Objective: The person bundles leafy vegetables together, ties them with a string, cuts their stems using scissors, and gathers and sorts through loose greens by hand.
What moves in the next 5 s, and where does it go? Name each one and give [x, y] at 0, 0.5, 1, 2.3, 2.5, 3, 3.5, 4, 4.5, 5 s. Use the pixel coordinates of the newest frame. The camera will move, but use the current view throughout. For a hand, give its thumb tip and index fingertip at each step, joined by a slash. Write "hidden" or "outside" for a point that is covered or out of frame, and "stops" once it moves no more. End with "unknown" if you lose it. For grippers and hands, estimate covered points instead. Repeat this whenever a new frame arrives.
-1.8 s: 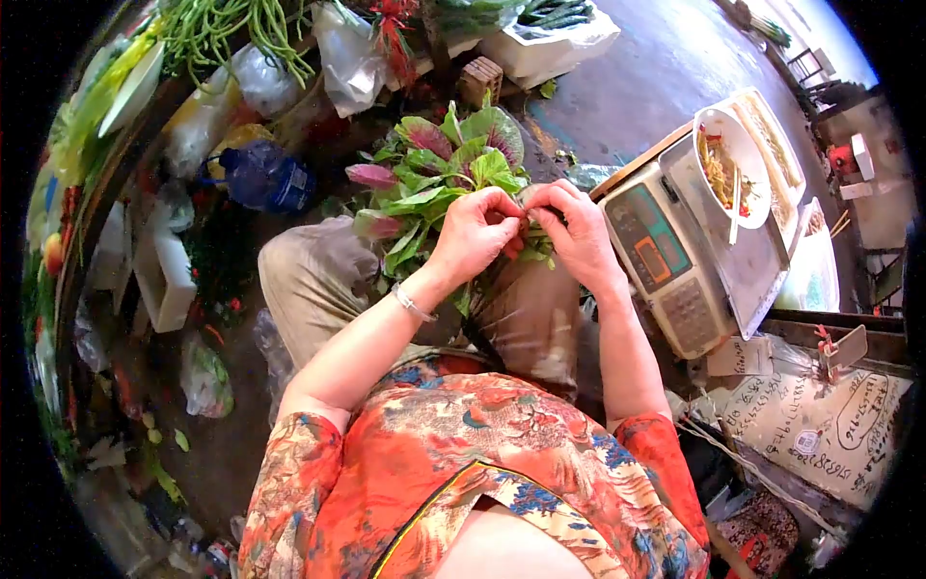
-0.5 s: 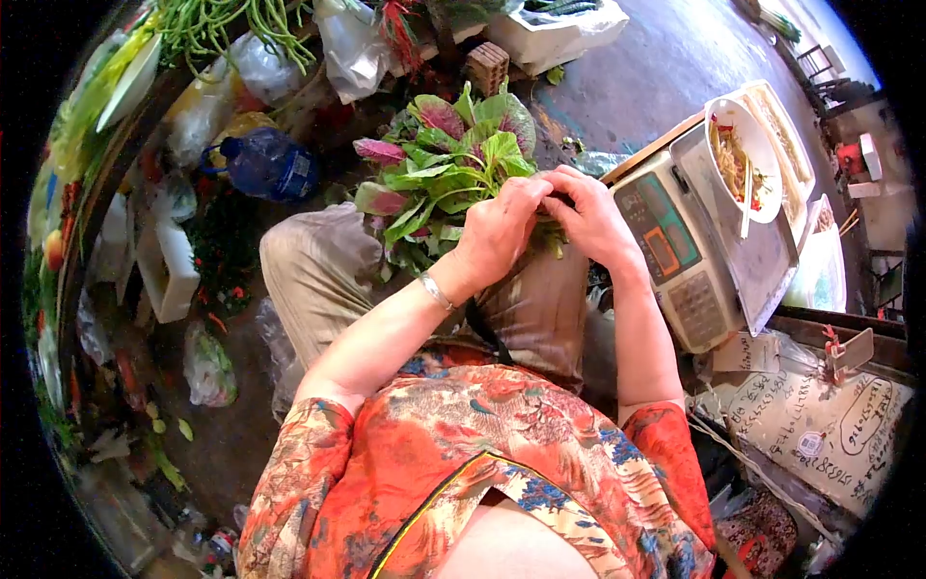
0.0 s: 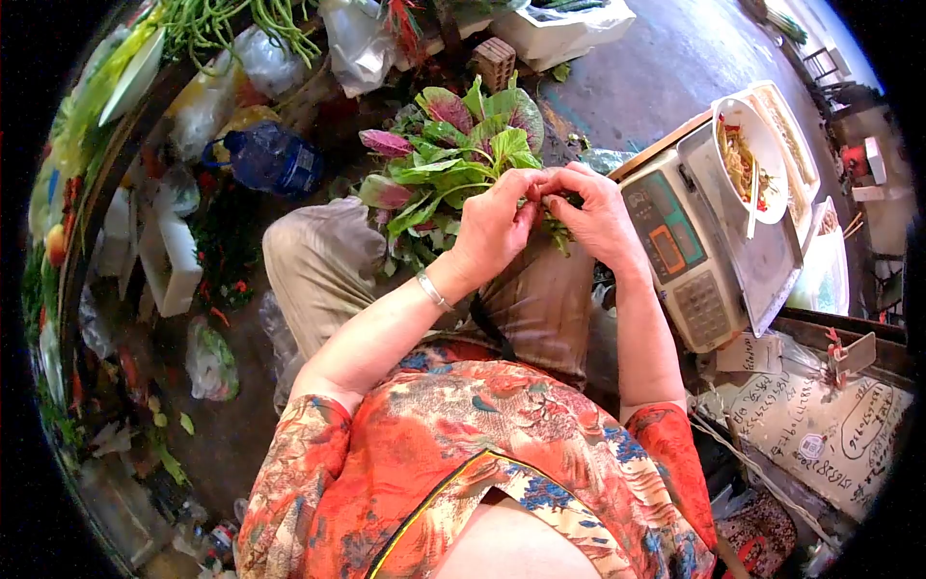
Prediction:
bunch of green and purple amaranth: [463, 164] [451, 160] [430, 174] [451, 161] [451, 161] [452, 163] [452, 165] [454, 166] [455, 162] [385, 178]
left hand: [532, 201]/[544, 176] [526, 206]/[546, 189] [532, 219]/[542, 201] [533, 201]/[529, 194] [532, 203]/[531, 193] [530, 201]/[530, 192] [526, 210]/[525, 201] [515, 233]/[526, 210] [517, 220]/[533, 185] [361, 123]/[359, 99]
right hand: [553, 200]/[547, 191] [553, 201]/[552, 191] [551, 202]/[551, 194] [550, 194]/[548, 184] [552, 194]/[548, 184] [551, 193]/[550, 187] [549, 197]/[551, 188] [551, 195]/[551, 189] [564, 177]/[570, 122] [492, 179]/[506, 105]

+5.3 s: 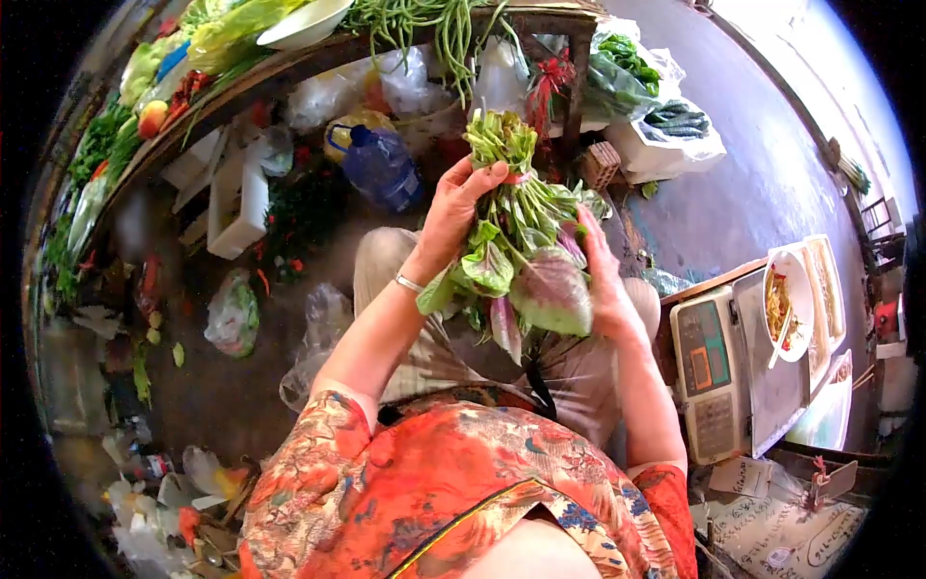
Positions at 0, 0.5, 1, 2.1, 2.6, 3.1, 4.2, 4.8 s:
bunch of green and purple amaranth: [521, 239] [526, 256] [534, 269] [542, 277] [537, 281] [611, 235] [576, 198] [592, 206]
red tying string: [509, 178] [513, 193] [514, 223] [574, 297] [643, 269] [703, 243] hidden hidden
left hand: [502, 168]/[511, 158] [502, 210]/[514, 171] [545, 286]/[559, 223] [568, 301]/[582, 256] [564, 327]/[590, 284] [498, 295]/[485, 204] [420, 220]/[420, 195] [473, 206]/[514, 202]
right hand: [543, 289]/[580, 207] [573, 287]/[593, 242] [557, 308]/[561, 283] [570, 251]/[578, 179] [537, 317]/[557, 208] [723, 210]/[719, 193] [681, 167]/[668, 165] [645, 221]/[637, 217]

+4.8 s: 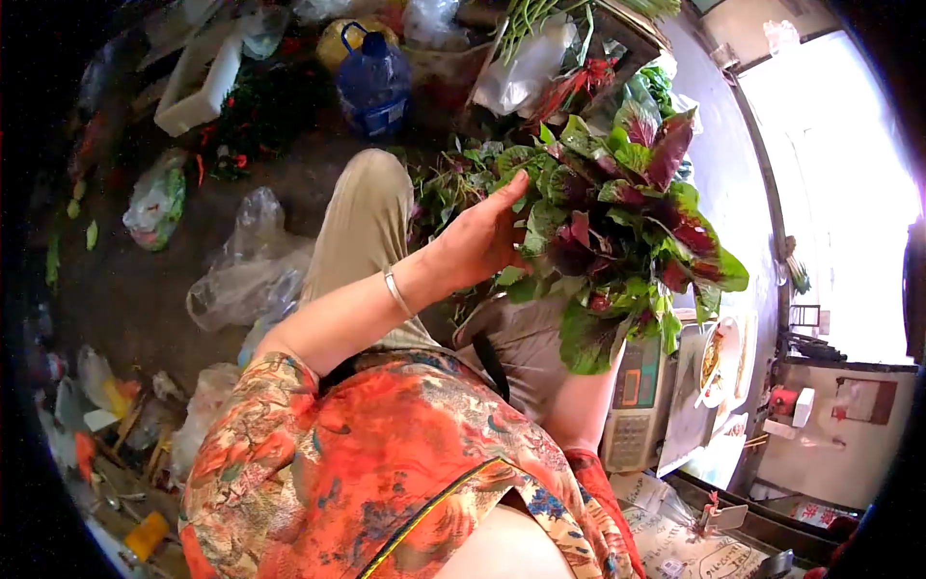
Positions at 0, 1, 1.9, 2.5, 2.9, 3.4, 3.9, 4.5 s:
bunch of green and purple amaranth: [622, 224] [615, 233] [601, 234] [595, 239] [610, 242] [601, 243] stops
dark red amaranth leaf: hidden hidden [553, 243] [501, 176] [480, 211] hidden hidden hidden
dark red amaranth leaf: hidden hidden hidden hidden hidden [551, 249] [511, 214] hidden
left hand: [522, 177]/[553, 188] [521, 214]/[535, 202] [528, 238]/[527, 220] [481, 184]/[484, 181] [473, 190]/[469, 183] [533, 255]/[532, 244] [494, 212]/[493, 211] [474, 221]/[475, 210]
right hand: [654, 255]/[644, 247] [642, 267]/[636, 258] [643, 261]/[637, 252] [641, 266]/[635, 257] [649, 266]/[645, 256] [646, 275]/[642, 265] [649, 274]/[645, 263] [657, 266]/[654, 256]

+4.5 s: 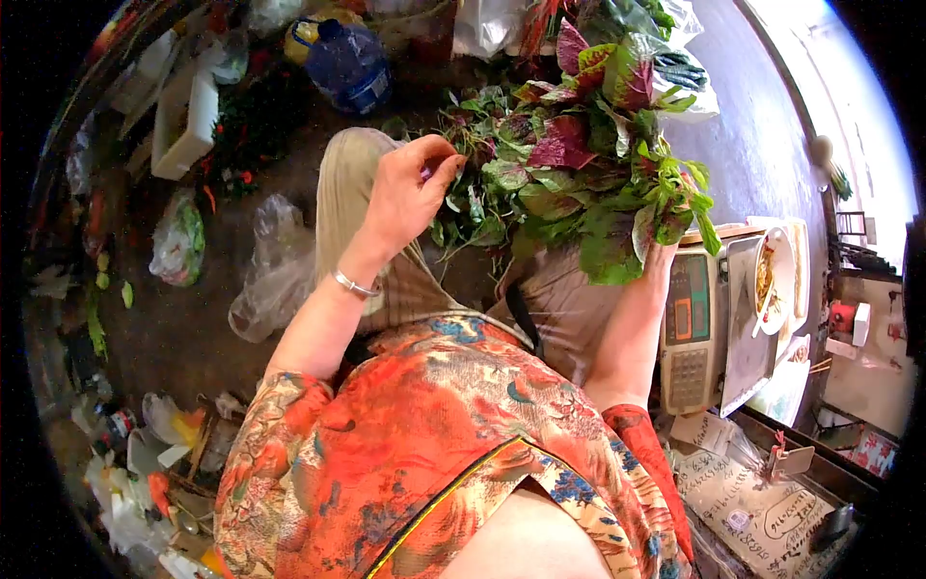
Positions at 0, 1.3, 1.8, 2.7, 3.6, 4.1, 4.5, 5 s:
bunch of green and purple amaranth: [611, 166] [461, 178] [363, 120] [335, 104] [282, 113] [66, 195] hidden [41, 270]
left hand: [456, 169]/[456, 157] [516, 159]/[512, 95] [373, 68]/[364, 61] [357, 80]/[352, 72] [308, 87]/[303, 90] [63, 184]/[73, 185] unknown
right hand: [683, 177]/[677, 167] [443, 116]/[469, 4] [357, 6]/outside [486, 127]/[483, 115] [493, 152]/[478, 150] [136, 62]/[135, 68] unknown

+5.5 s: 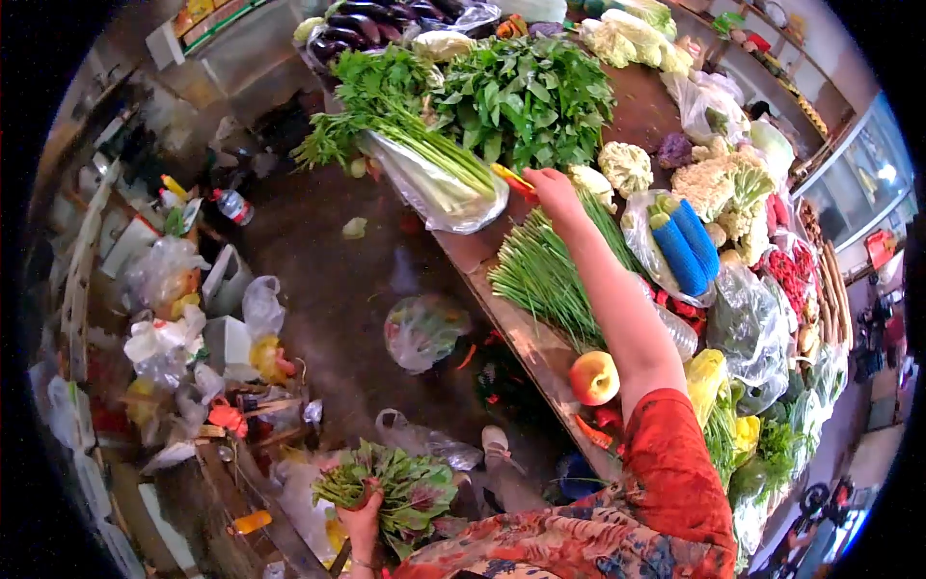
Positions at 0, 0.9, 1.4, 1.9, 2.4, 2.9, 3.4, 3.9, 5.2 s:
bunch of green and purple amaranth: [388, 489] [381, 517] [408, 531] outside outside outside outside outside outside
scissors with yellow and red handles: [515, 181] [543, 302] [589, 529] outside outside outside outside outside outside
left hand: [377, 491]/[358, 478] [373, 522]/[355, 502] [399, 530]/[392, 514] outside/[547, 568] outside outside outside outside outside
right hand: [523, 171]/[523, 182] [550, 334]/[568, 321] [559, 576]/[556, 550] outside outside outside outside outside outside

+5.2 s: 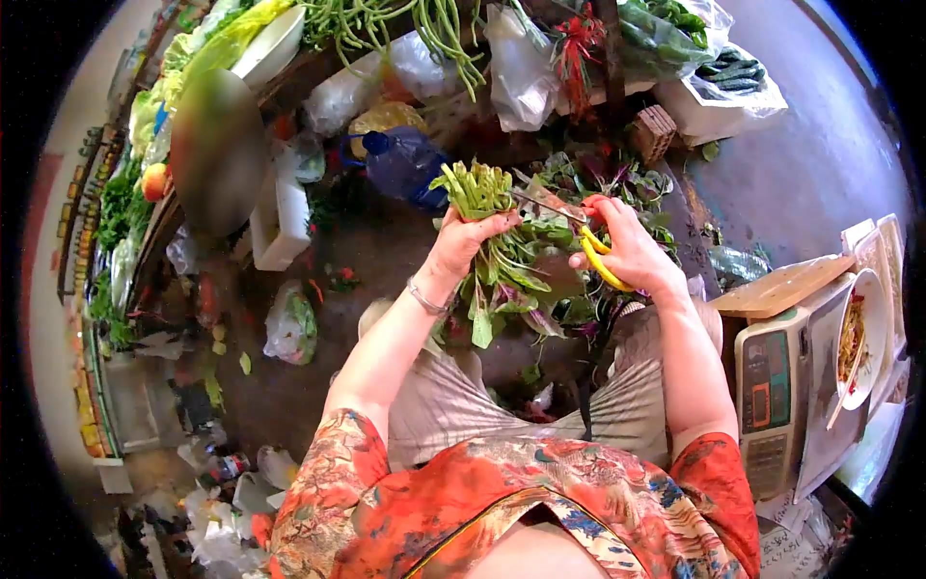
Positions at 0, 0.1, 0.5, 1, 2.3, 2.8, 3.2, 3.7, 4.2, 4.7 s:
bunch of green and purple amaranth: [495, 243] [495, 242] [510, 225] [524, 242] [519, 233] [527, 256] [529, 265] [522, 262] stops
scissors with yellow and red handles: [583, 229] [578, 230] [581, 212] [585, 233] [592, 234] [591, 245] [587, 252] stops
left hand: [507, 219]/[510, 202] [504, 221]/[507, 204] [522, 204]/[518, 190] [543, 227]/[545, 215] [542, 230]/[542, 206] [534, 245]/[547, 220] [540, 270]/[551, 239] [539, 288]/[564, 250] [536, 279]/[551, 250] [530, 287]/[547, 251]
right hand: [576, 263]/[592, 204] [572, 267]/[586, 208] [573, 250]/[591, 197] [574, 253]/[599, 221] [577, 260]/[601, 222] [577, 262]/[599, 247] [572, 272]/[594, 242] [572, 277]/[593, 244] [574, 276]/[594, 253] [576, 277]/[597, 255]

